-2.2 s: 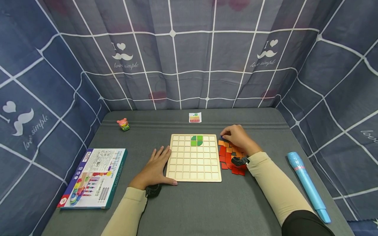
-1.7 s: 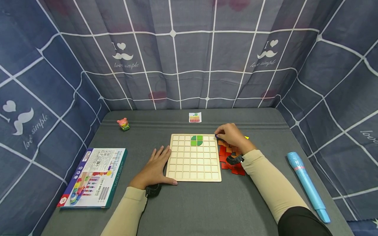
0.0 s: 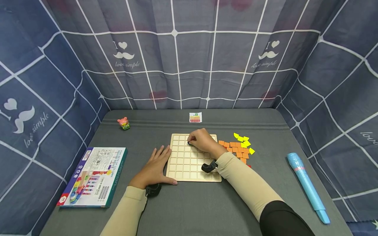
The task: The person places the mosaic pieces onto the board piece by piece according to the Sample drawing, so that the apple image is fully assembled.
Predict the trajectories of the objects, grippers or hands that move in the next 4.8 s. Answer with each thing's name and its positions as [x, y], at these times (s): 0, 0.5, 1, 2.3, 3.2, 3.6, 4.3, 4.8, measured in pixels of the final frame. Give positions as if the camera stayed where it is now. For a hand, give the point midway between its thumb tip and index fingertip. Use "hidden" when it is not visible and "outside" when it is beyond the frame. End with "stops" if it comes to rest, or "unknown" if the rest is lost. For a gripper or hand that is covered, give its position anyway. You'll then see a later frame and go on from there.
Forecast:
right hand: [187, 143] [185, 143] [185, 144] [188, 141] [207, 133] [219, 131] [233, 129] [233, 136]

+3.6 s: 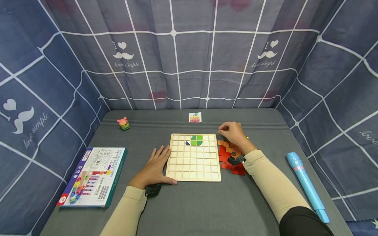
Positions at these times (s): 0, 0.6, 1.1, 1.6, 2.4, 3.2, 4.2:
yellow mosaic tile: [236, 135] [236, 135] [236, 135] [235, 135] [235, 134] [226, 135] [202, 138]
right hand: [218, 131] [233, 129] [233, 135] [233, 136] [232, 134] [225, 134] [200, 138]

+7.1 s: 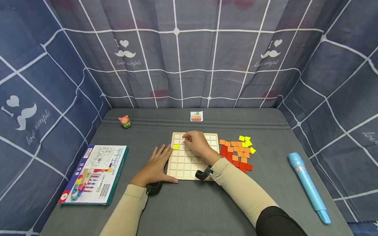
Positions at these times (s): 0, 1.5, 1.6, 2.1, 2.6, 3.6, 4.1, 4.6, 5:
yellow mosaic tile: [242, 138] [243, 137] [243, 137] [240, 136] [235, 135] [194, 141] [182, 147] stops
right hand: [182, 140] [240, 139] [240, 139] [239, 136] [233, 135] [193, 142] [178, 149] [177, 149] [181, 146]

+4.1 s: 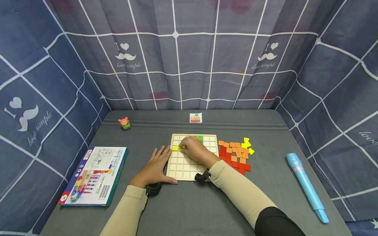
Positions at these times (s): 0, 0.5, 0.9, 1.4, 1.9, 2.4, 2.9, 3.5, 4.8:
yellow mosaic tile: [246, 140] [246, 140] [246, 140] [246, 140] [246, 139] [246, 139] [246, 139] [244, 139] [211, 141]
right hand: [178, 150] [177, 150] [181, 147] [208, 138] [235, 134] [245, 138] [245, 140] [243, 139] [209, 141]

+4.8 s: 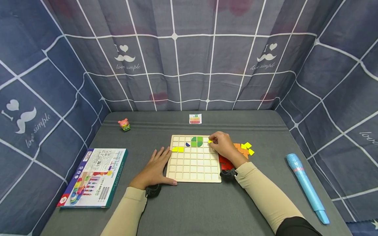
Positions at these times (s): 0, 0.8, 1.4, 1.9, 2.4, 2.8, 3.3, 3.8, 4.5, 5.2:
yellow mosaic tile: [210, 142] [189, 150] stops
yellow mosaic tile: [243, 146] [243, 146] [243, 146] [243, 146] [243, 146] [243, 146] [243, 146] [243, 146] [244, 145] [226, 143]
right hand: [209, 142] [186, 150] [185, 151] [185, 151] [202, 145] [229, 140] [245, 143] [244, 145] [242, 145] [228, 141]

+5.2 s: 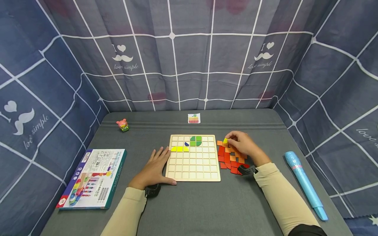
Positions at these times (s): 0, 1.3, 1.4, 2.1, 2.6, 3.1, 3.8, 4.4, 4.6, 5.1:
yellow mosaic tile: [225, 142] [196, 145] [194, 145] [192, 150] stops
right hand: [226, 140] [196, 146] [194, 147] [192, 150] [189, 150] [189, 151] [193, 151] [223, 137] [238, 135] [251, 147]

